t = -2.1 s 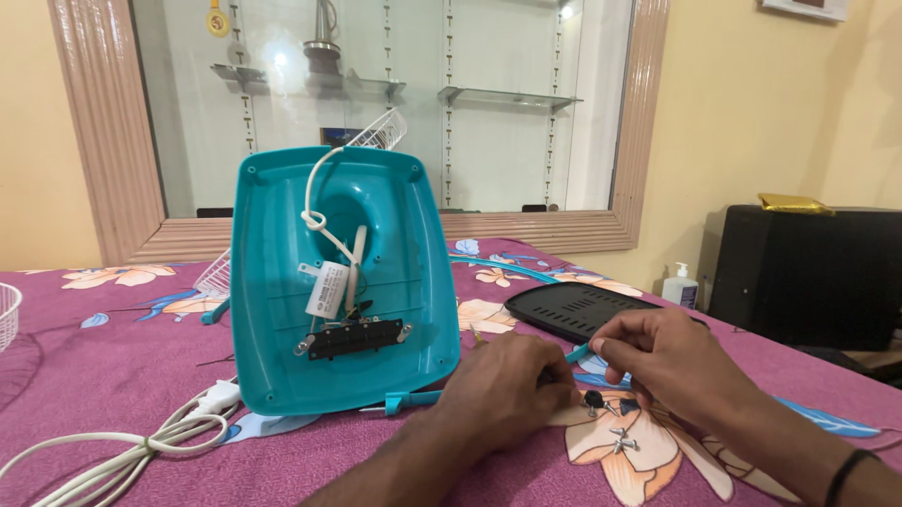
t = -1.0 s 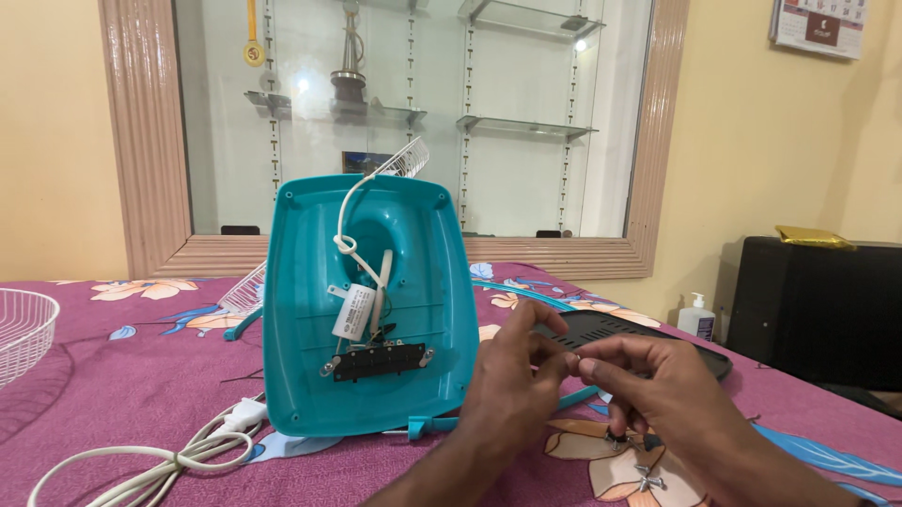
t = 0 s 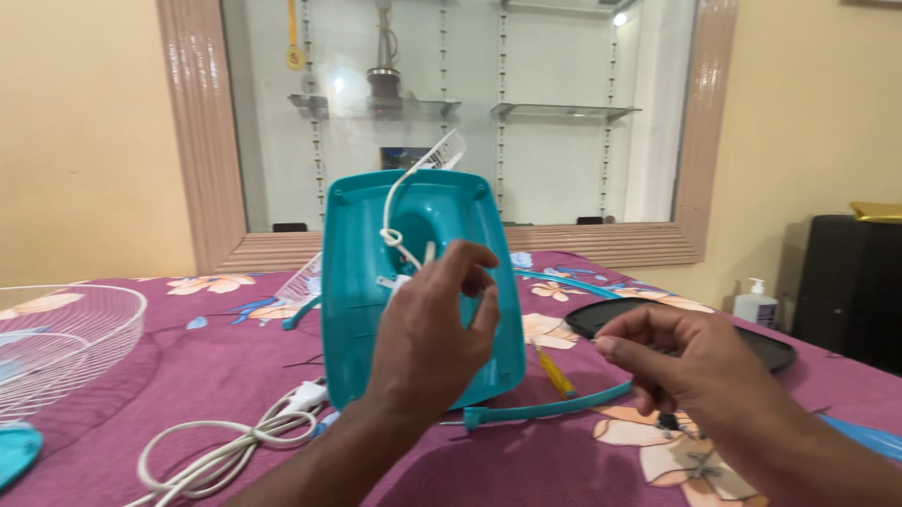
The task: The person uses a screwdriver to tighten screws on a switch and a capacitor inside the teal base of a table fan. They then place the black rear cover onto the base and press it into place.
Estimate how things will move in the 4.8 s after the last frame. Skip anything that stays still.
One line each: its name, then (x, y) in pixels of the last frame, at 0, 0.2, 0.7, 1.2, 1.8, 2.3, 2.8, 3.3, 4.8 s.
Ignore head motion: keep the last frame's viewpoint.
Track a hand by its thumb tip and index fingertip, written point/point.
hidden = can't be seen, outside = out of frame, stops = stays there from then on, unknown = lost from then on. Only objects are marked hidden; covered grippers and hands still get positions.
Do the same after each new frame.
teal table fan: (420, 289) (420, 289) (420, 289) (391, 287) (406, 288) (401, 289) stops
white capacitor: (400, 287) (400, 287) (400, 287) (379, 297) (400, 300) stops
small metal screw: (592, 339) (566, 328) (499, 300) (428, 269) (436, 299) hidden hidden hidden hidden
left hand: (492, 291)/(485, 261) (395, 241)/(380, 203) (363, 285)/(354, 280) (357, 288)/(358, 281) (383, 287)/(380, 279) (382, 283)/(375, 284) stops
right hand: (602, 340)/(614, 363) (596, 365)/(602, 366) (558, 356)/(568, 358) (431, 269)/(438, 278) (439, 298)/(446, 312) (414, 308)/(416, 308) (402, 297)/(405, 296) (457, 338)/(455, 333) (442, 312)/(447, 308)

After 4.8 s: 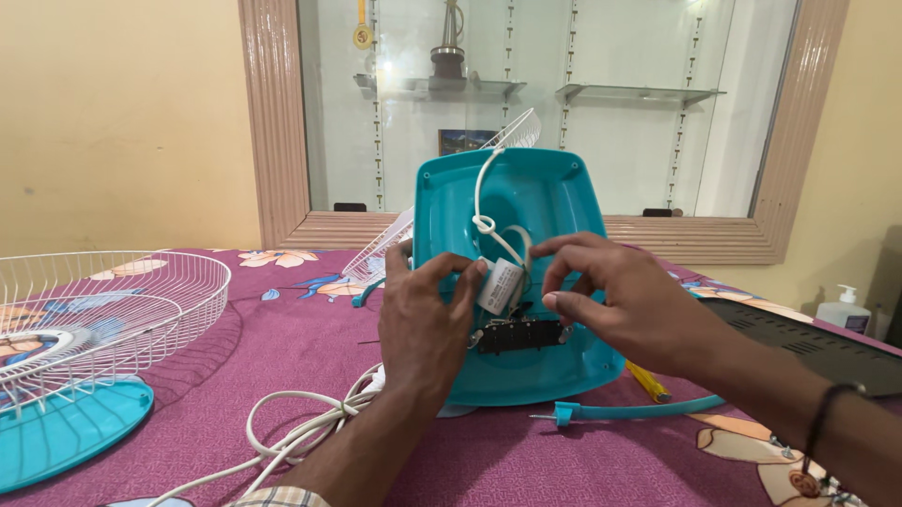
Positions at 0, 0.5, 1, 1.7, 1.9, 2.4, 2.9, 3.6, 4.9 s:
right hand: (551, 303)/(554, 300) (548, 309)/(557, 313) (508, 261)/(509, 262) (498, 265)/(501, 260) stops

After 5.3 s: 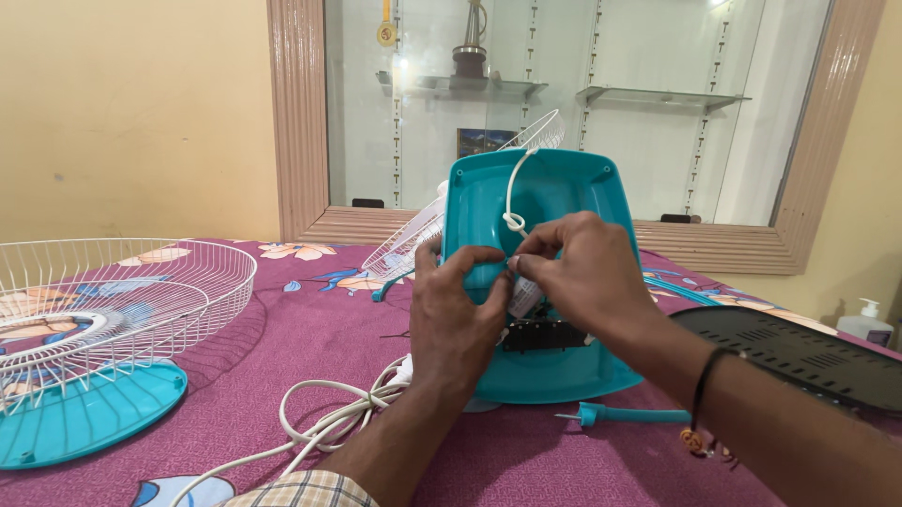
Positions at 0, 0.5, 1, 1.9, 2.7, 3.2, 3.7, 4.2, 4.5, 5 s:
yellow screwdriver: hidden (662, 384) (662, 384) (662, 384) (651, 364) (691, 263) (576, 245) (594, 290) (584, 293) (579, 290)
left hand: (511, 273)/(497, 254) (509, 268)/(502, 253) (510, 270)/(501, 257) (484, 267)/(423, 212) (507, 273)/(453, 246) (505, 279)/(451, 257) (499, 276)/(444, 243) (503, 274)/(497, 238) (508, 279)/(508, 255) (513, 274)/(507, 252)
right hand: (518, 262)/(519, 256) (511, 258)/(513, 251) (515, 256)/(516, 255) (685, 334)/(679, 341) (666, 378)/(670, 378) (699, 283)/(687, 270) (587, 249)/(569, 233) (574, 289)/(586, 275) (567, 299)/(578, 281) (561, 291)/(558, 275)

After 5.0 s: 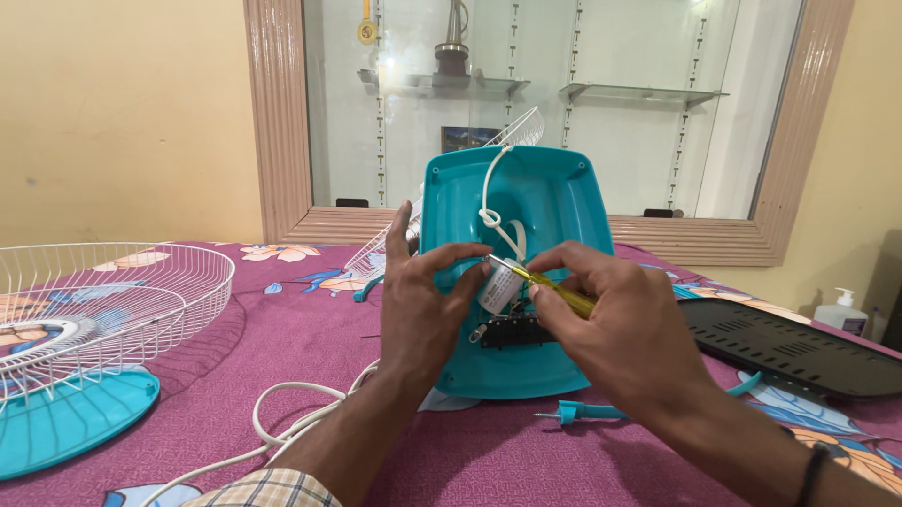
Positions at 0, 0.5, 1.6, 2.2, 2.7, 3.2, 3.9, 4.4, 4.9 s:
yellow screwdriver: (550, 286) (545, 284) (524, 276) (558, 276) (553, 281) (546, 279) (530, 284) (557, 285) (562, 283)
left hand: (487, 271)/(482, 250) (489, 270)/(483, 250) (490, 267)/(482, 254) (493, 267)/(483, 258) (496, 270)/(486, 258) (498, 271)/(488, 261) (503, 270)/(492, 262) stops
right hand: (531, 287)/(530, 272) (531, 284)/(523, 261) (548, 285)/(542, 279) (545, 285)/(544, 267) (536, 289)/(530, 259) (535, 290)/(527, 269) (548, 280)/(549, 300) (578, 277)/(580, 292) (545, 290)/(544, 273)

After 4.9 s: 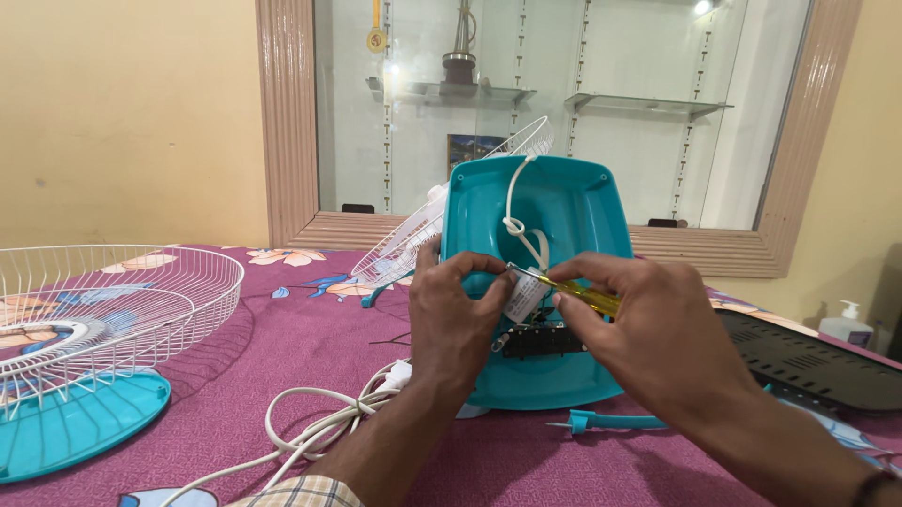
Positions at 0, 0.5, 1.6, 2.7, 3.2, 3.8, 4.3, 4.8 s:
yellow screwdriver: (571, 290) (560, 288) (572, 289) (546, 286) (560, 291) (589, 280) (580, 289) (568, 286)
left hand: (512, 275)/(502, 271) (511, 276)/(502, 272) (511, 280)/(502, 273) (516, 278)/(502, 272) (549, 299)/(508, 280) (553, 294)/(512, 290) stops
right hand: (554, 297)/(552, 280) (542, 289)/(541, 274) (554, 298)/(555, 271) (547, 289)/(557, 289) (585, 285)/(592, 303) (575, 283)/(573, 271) (561, 296)/(562, 281) (550, 290)/(547, 268)

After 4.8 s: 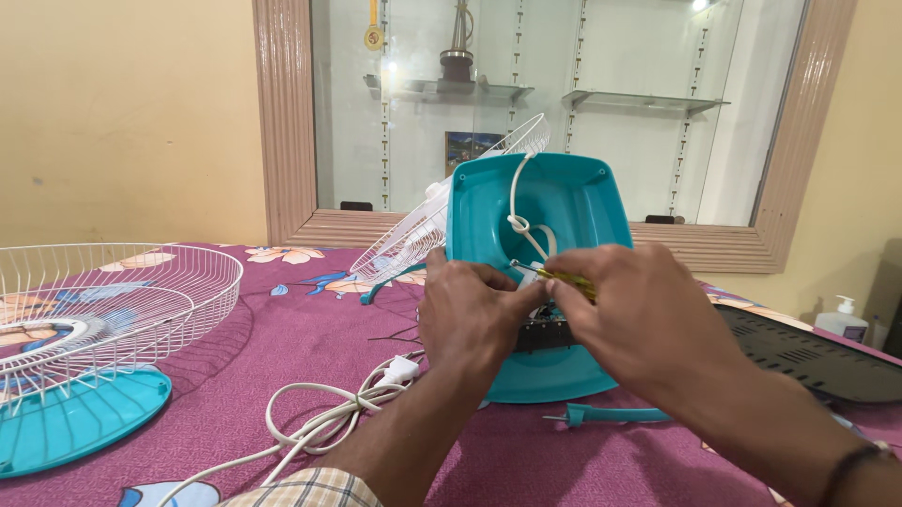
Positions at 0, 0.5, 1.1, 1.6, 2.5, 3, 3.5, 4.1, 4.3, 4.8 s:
yellow screwdriver: (564, 279) (539, 275) (607, 283) (576, 286) (534, 274) (548, 283) (588, 266) (575, 283) (565, 280) (539, 279)
right hand: (546, 282)/(543, 261) (545, 275)/(541, 293) (592, 261)/(602, 286) (556, 289)/(551, 266) (544, 271)/(539, 269) (577, 282)/(573, 286) (577, 272)/(574, 266) (553, 282)/(553, 261) (546, 279)/(549, 265) (556, 275)/(554, 290)

